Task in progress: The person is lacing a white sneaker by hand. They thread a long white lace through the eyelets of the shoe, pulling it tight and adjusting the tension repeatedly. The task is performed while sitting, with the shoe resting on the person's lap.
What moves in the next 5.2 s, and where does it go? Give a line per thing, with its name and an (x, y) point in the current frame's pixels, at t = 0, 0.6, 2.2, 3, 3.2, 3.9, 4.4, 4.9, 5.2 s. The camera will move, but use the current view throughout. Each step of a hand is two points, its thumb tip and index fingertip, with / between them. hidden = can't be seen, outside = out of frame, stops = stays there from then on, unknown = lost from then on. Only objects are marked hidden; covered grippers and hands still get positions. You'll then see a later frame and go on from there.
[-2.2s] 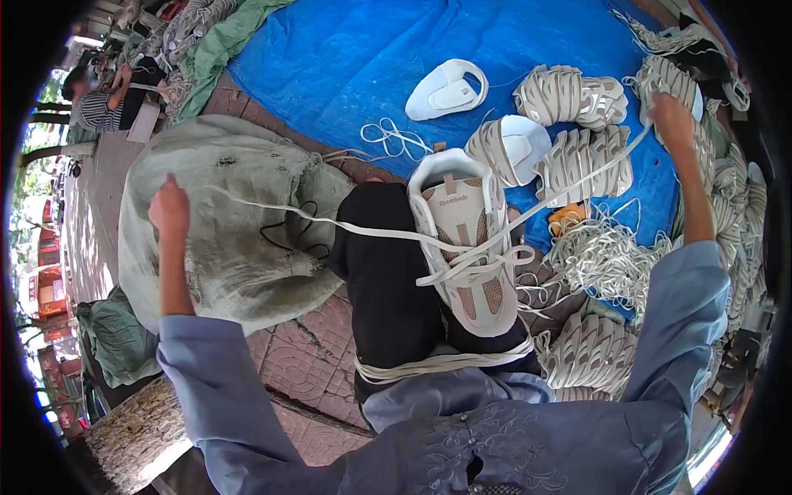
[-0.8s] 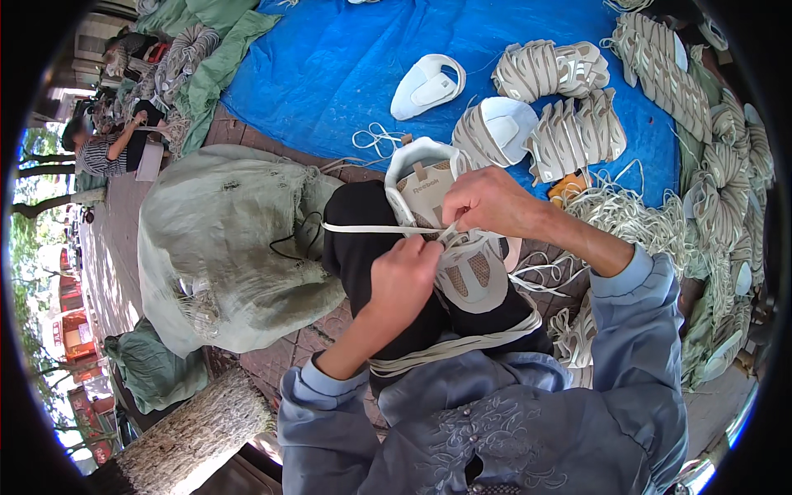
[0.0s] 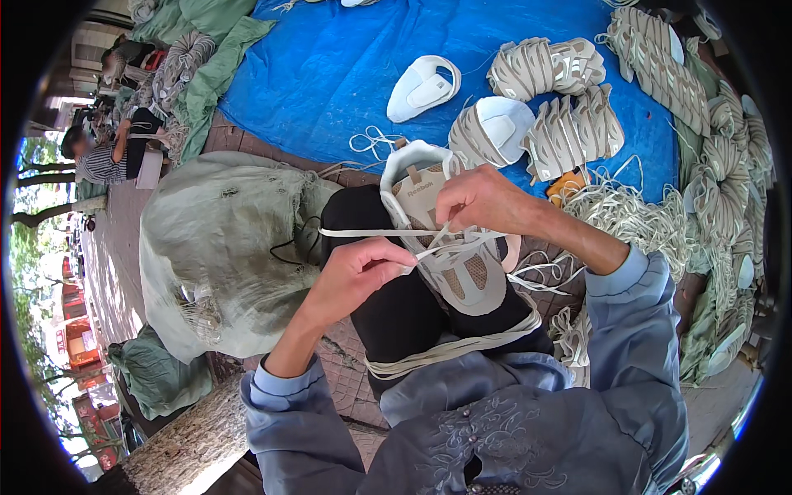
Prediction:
long white shoelace: (437, 238) (437, 233) (451, 231) (444, 231) (446, 228) (456, 233) (463, 228) (470, 224) (451, 233)
left hand: (397, 265)/(411, 260) (450, 255)/(438, 251) (422, 251)/(425, 244) (423, 247)/(423, 237) (421, 239)/(417, 224) (425, 220)/(423, 217) (451, 243)/(451, 232) (457, 237)/(452, 236) (403, 227)/(402, 222)
right hand: (456, 231)/(448, 221) (453, 230)/(444, 222) (550, 162)/(543, 150) (527, 100)/(526, 88) (513, 111)/(513, 105) (515, 201)/(516, 202) (506, 188)/(500, 195) (481, 237)/(458, 216) (492, 246)/(491, 240)

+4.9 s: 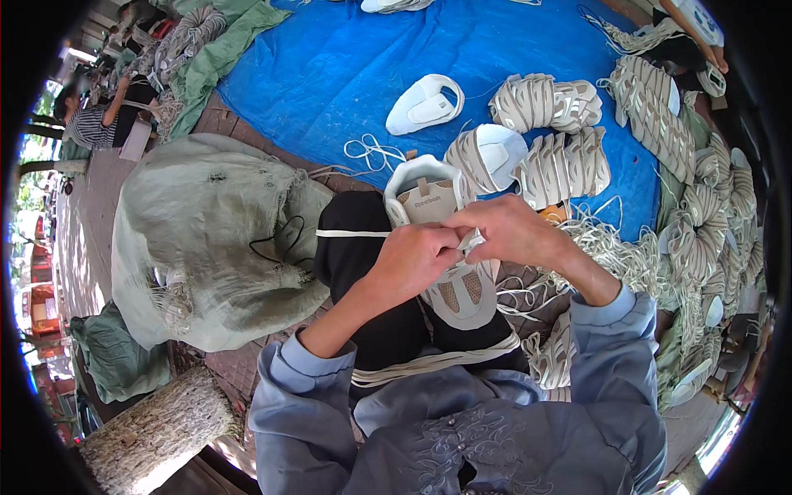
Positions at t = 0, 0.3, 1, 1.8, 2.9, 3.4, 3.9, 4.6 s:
long white shoelace: (468, 243) (448, 250) (439, 252) (436, 250) (443, 248) (447, 250) (441, 270) (426, 264)
left hand: (454, 254)/(448, 253) (401, 238)/(401, 233) (312, 227)/(311, 225) (258, 195)/(265, 188) (131, 216)/(135, 203) (73, 323)/(74, 318) (137, 267)/(139, 254) (407, 262)/(408, 259)
right hand: (477, 256)/(458, 234) (485, 266)/(484, 261) (469, 255)/(474, 253) (465, 253)/(467, 246) (569, 139)/(560, 118) unknown

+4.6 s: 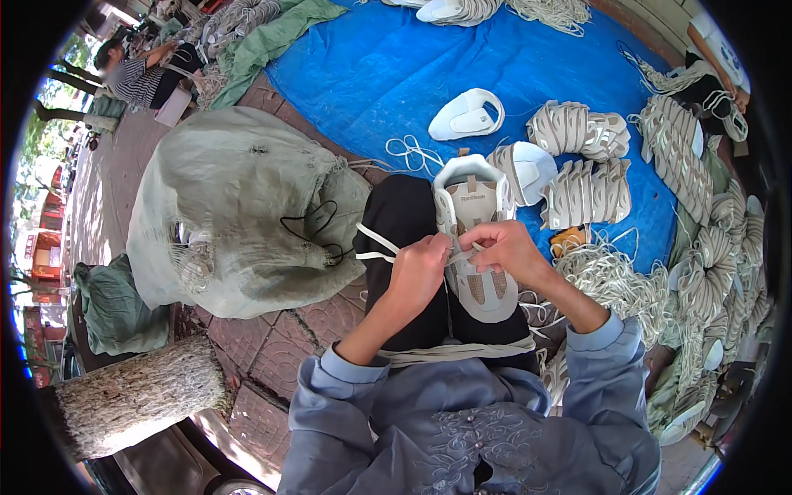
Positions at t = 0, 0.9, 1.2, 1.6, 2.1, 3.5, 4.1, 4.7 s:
long white shoelace: (460, 254) (471, 258) (478, 257) (481, 263) (477, 259) (479, 241) (468, 247) (460, 243)
left hand: (443, 250)/(445, 247) (447, 256)/(442, 262) (456, 254)/(454, 251) (477, 234)/(474, 235) (472, 242)/(471, 240) (438, 262)/(444, 250) (446, 248)/(449, 243) (441, 258)/(446, 251)
right hand: (476, 264)/(464, 246) (502, 246)/(502, 244) (502, 243)/(503, 239) (498, 247)/(500, 245) (495, 251)/(497, 241) (535, 223)/(530, 215) (489, 246)/(484, 243) (480, 260)/(472, 247)

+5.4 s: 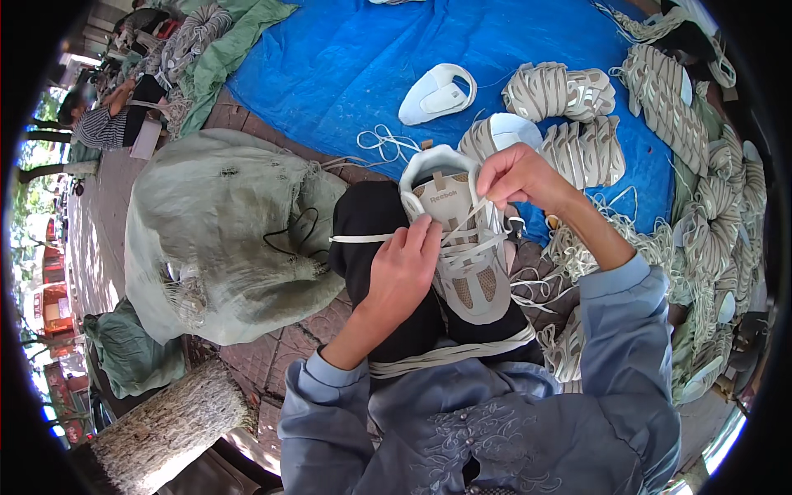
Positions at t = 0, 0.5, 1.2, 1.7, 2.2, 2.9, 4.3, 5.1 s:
long white shoelace: (455, 235) (462, 232) (465, 235) (455, 233) (440, 233) (438, 252) (455, 245) (461, 250)
left hand: (429, 250)/(433, 229) (337, 221)/(343, 215) (321, 208)/(333, 190) (156, 234)/(161, 226) (116, 294)/(121, 290) (413, 256)/(412, 250) (426, 246)/(421, 248) (450, 222)/(452, 216)
right hand: (493, 196)/(482, 191) (506, 216)/(496, 212) (547, 177)/(551, 177) (620, 92)/(611, 80) unknown

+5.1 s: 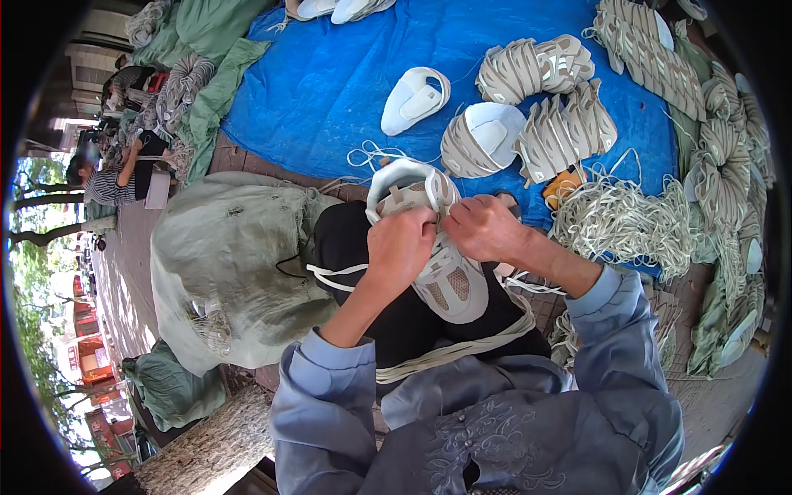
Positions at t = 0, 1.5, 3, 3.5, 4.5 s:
long white shoelace: (441, 251) (417, 236) (419, 236) (418, 236) (424, 234)
left hand: (425, 226)/(427, 219) (236, 265)/(237, 257) (406, 264)/(408, 254) (408, 256)/(407, 247) (386, 245)/(389, 234)
right hand: (457, 234)/(460, 227) (571, 45)/(555, 45) (445, 233)/(450, 229) (427, 219)/(428, 217) (462, 201)/(461, 199)

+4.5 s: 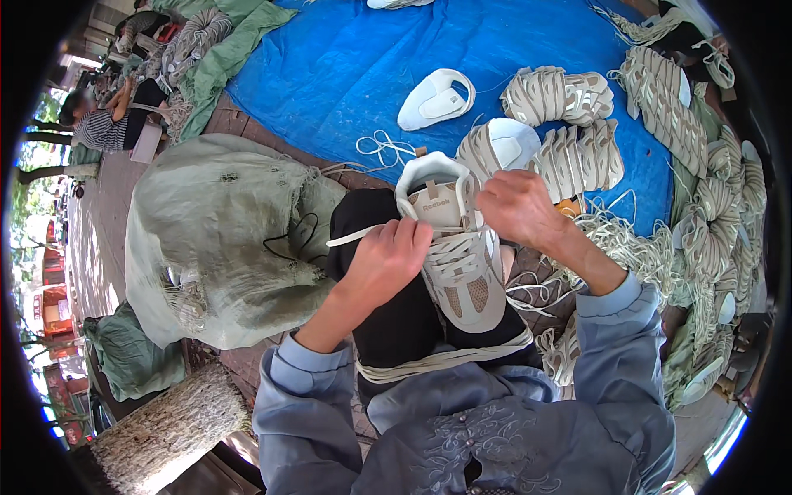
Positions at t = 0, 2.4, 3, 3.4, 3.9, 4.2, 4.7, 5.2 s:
long white shoelace: (448, 236) (454, 228) (451, 246) (449, 251) (448, 254) stops
left hand: (406, 241)/(414, 230) (140, 229)/(147, 219) (432, 225)/(434, 223) (428, 236)/(432, 229) (418, 240)/(421, 237) stops

